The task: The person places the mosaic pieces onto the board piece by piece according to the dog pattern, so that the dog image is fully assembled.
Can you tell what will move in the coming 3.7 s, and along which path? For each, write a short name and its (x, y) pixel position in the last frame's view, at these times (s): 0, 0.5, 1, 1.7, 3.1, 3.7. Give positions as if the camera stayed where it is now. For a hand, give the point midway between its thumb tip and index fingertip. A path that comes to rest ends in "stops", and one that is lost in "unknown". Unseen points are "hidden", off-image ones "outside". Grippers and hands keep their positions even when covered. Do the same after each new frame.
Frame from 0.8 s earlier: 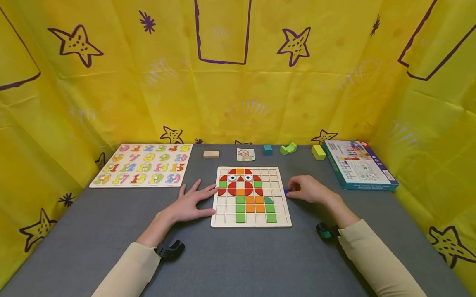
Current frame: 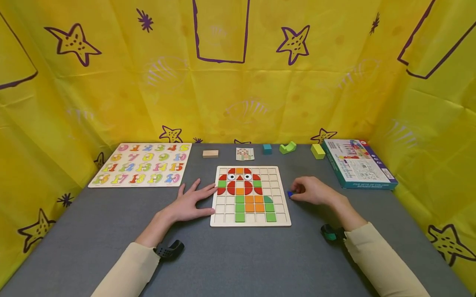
small dark blue mosaic piece: (290, 194) (291, 195) (291, 197) (290, 198) (277, 201) (277, 200)
right hand: (290, 196) (287, 197) (291, 200) (288, 200) (274, 204) (274, 204)

